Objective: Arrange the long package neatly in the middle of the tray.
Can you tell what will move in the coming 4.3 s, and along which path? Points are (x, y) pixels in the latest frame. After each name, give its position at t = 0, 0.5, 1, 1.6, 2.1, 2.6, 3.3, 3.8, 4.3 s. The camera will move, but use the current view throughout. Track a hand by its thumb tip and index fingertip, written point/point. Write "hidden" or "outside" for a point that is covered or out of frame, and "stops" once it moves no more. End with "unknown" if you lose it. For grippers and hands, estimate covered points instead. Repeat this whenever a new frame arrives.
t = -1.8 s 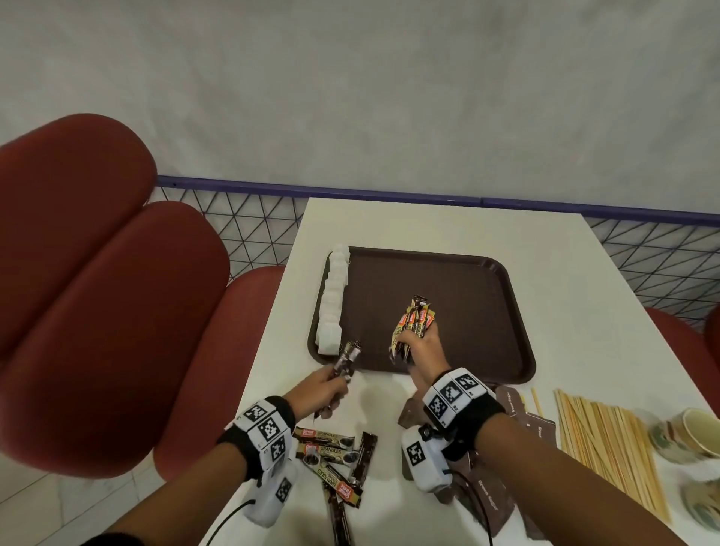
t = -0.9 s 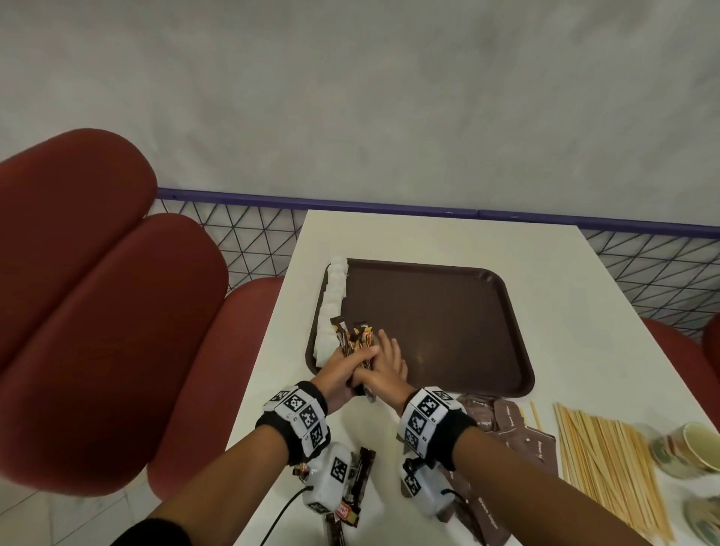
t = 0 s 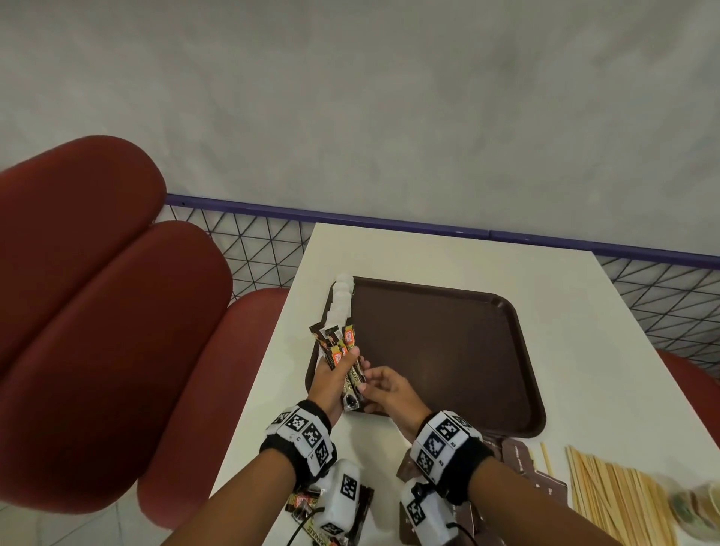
first bunch of long coffee sachets: (342, 359) (334, 356) (288, 345) (281, 346) (302, 344) (315, 351) (308, 335) (287, 340) (262, 345)
long coffee sachet: hidden (362, 341) (384, 295) (375, 291) stops
long coffee sachet: hidden hidden hidden hidden hidden hidden (348, 337) (375, 304) (369, 298)
left hand: (356, 350)/(358, 351) (352, 345)/(352, 345) (307, 331)/(304, 339) (299, 333)/(301, 337) (316, 331)/(323, 332) (327, 341)/(334, 341) (331, 335)/(328, 329) (305, 326)/(304, 328) (278, 329)/(278, 327)
right hand: (357, 385)/(361, 378) (372, 358)/(375, 359) (398, 297)/(397, 297) (389, 289)/(395, 292) (367, 297)/(367, 296) (333, 339)/(331, 334) (346, 351)/(346, 335) (381, 312)/(384, 303) (379, 302)/(381, 294)

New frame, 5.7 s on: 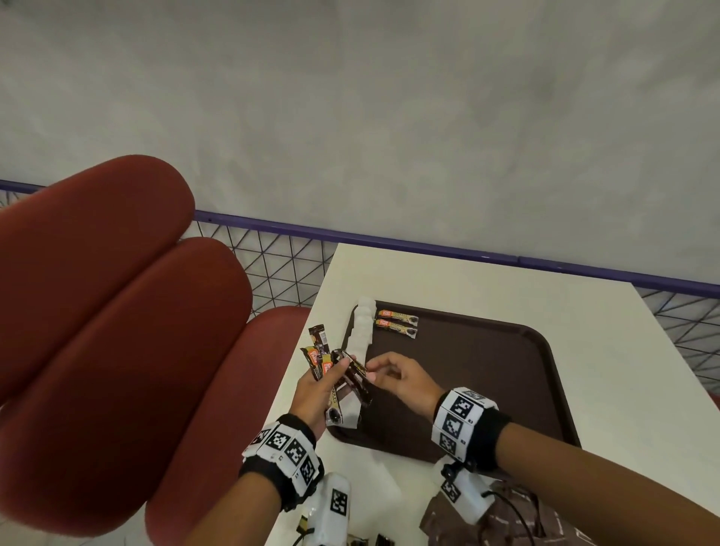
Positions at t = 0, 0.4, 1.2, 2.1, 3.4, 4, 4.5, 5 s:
first bunch of long coffee sachets: (328, 369) (330, 370) (298, 384) (302, 370) (295, 374) (301, 372) (328, 370) (333, 367)
long coffee sachet: (353, 367) (378, 360) (394, 337) stops
long coffee sachet: hidden hidden hidden (344, 377) (396, 342) stops
left hand: (346, 360)/(351, 356) (346, 360)/(350, 360) (315, 367)/(316, 370) (326, 365)/(325, 363) (310, 364)/(309, 369) (312, 367)/(321, 362) (341, 365)/(343, 359) (350, 367)/(352, 365)
right hand: (367, 375)/(365, 366) (385, 372)/(383, 357) (401, 340)/(402, 332) (354, 358)/(351, 367) (399, 344)/(404, 336) (396, 344)/(403, 330) (348, 389)/(356, 381) (380, 395)/(383, 376)

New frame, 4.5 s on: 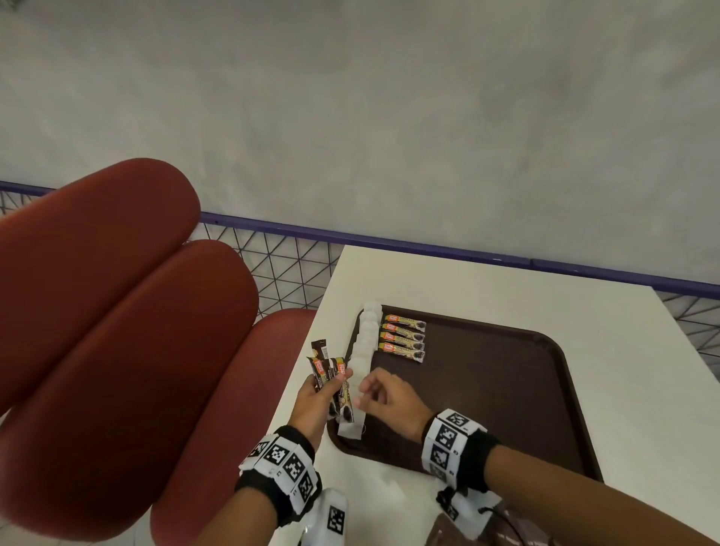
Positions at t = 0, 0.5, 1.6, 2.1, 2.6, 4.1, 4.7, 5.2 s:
first bunch of long coffee sachets: (331, 379) (337, 376) (306, 386) (333, 385) (359, 398) (309, 382) (343, 380) hidden
long coffee sachet: hidden (376, 379) (396, 361) stops
left hand: (345, 374)/(347, 367) (354, 376)/(356, 373) (322, 386)/(318, 384) (352, 393)/(339, 382) (374, 384)/(381, 397) (306, 377)/(322, 379) (343, 376)/(343, 372) (347, 362)/(363, 371)
right hand: (351, 400)/(360, 391) (384, 406)/(388, 386) (409, 363)/(406, 348) (377, 379)/(377, 374) (382, 380)/(380, 379) (399, 374)/(401, 361) (370, 385)/(371, 384) (373, 400)/(381, 390)

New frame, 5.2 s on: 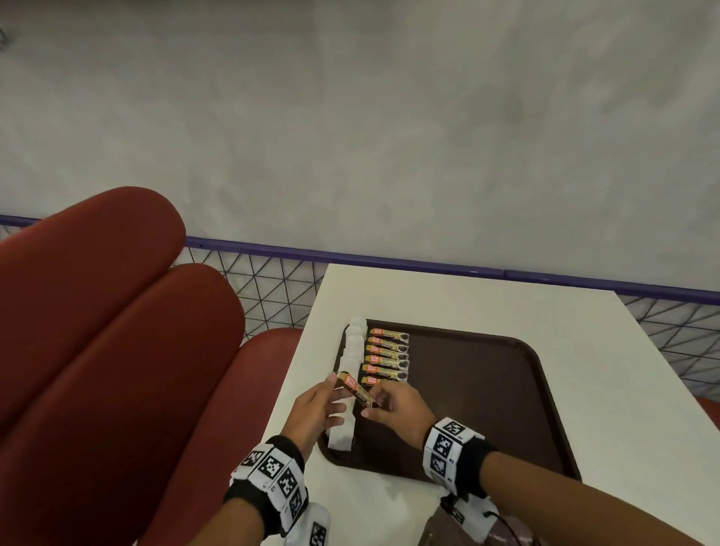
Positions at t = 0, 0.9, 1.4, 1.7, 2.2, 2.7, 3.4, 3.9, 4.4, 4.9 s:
second bunch of long coffee sachets: hidden hidden outside outside outside outside outside (308, 482) (317, 447) (310, 441)
long coffee sachet: (358, 390) (384, 394) stops
long coffee sachet: hidden hidden hidden hidden hidden hidden (380, 531) (365, 482) (369, 461) (382, 432)
left hand: (334, 374)/(350, 382) (308, 408)/(312, 409) (289, 445)/(292, 438) (300, 470)/(308, 461) outside/(335, 523) outside/(341, 534) outside/(327, 515) (338, 465)/(325, 461) (340, 451)/(327, 439) (328, 436)/(326, 431)
right hand: (361, 409)/(368, 399) (392, 396)/(393, 381) (390, 396)/(397, 383) (383, 403)/(387, 391) outside outside (395, 518)/(391, 504) (387, 470)/(379, 473) (375, 468)/(371, 452) (397, 435)/(392, 421)

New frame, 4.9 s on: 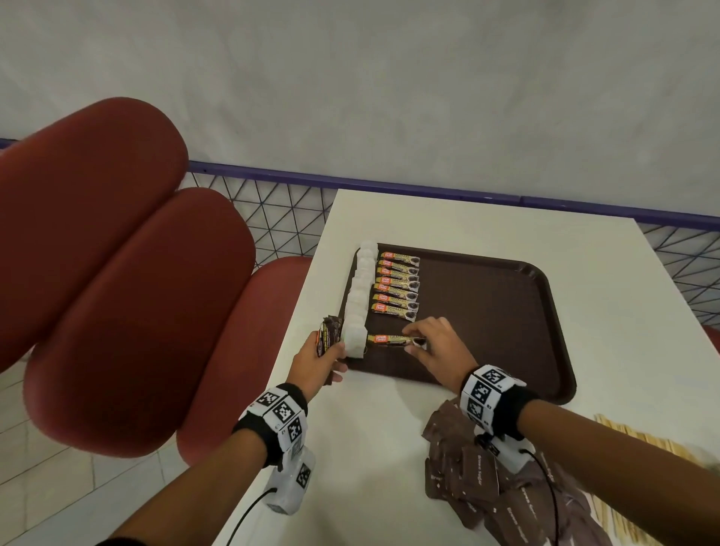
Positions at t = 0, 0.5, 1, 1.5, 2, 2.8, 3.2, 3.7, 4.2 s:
second bunch of long coffee sachets: (328, 339) (327, 339) (321, 340) (311, 341) (310, 341) (346, 349) (317, 346) (323, 347) (307, 355)
long coffee sachet: (394, 340) (413, 330) (400, 329) (385, 323) (387, 316) stops
long coffee sachet: hidden hidden hidden hidden hidden hidden (360, 352) (366, 354) (399, 333)
left hand: (342, 343)/(341, 339) (332, 349)/(336, 345) (327, 352)/(331, 346) (317, 357)/(320, 347) (316, 356)/(319, 347) (349, 358)/(352, 345) (329, 347)/(331, 340) (337, 347)/(335, 336) (327, 353)/(312, 361)
right hand: (407, 343)/(403, 331) (424, 330)/(424, 327) (412, 330)/(411, 326) (399, 324)/(395, 312) (398, 329)/(387, 311) (363, 329)/(362, 340) (381, 341)/(377, 336) (389, 353)/(385, 343) (421, 338)/(421, 334)

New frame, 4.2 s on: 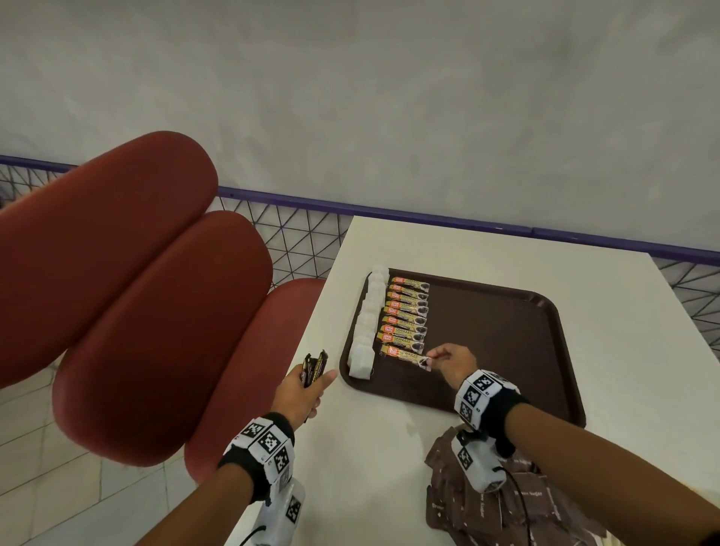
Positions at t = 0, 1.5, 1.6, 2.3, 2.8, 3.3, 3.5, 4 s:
second bunch of long coffee sachets: (314, 369) (362, 366) (352, 364) (340, 356) (315, 360) (319, 371) (325, 366) (343, 354)
long coffee sachet: hidden hidden (392, 383) (385, 364) (401, 363) (399, 362) (393, 361) (393, 361)
left hand: (334, 372)/(319, 379) (379, 374)/(375, 364) (368, 363)/(368, 358) (359, 360)/(356, 359) (328, 357)/(329, 357) (329, 363)/(330, 361) (333, 361)/(333, 354) (359, 356)/(361, 339)
right hand: (427, 362)/(427, 359) (390, 362)/(393, 357) (401, 362)/(403, 352) (404, 363)/(403, 359) (423, 366)/(422, 365) (422, 357)/(427, 358) (414, 350)/(414, 352) (374, 375)/(366, 381)

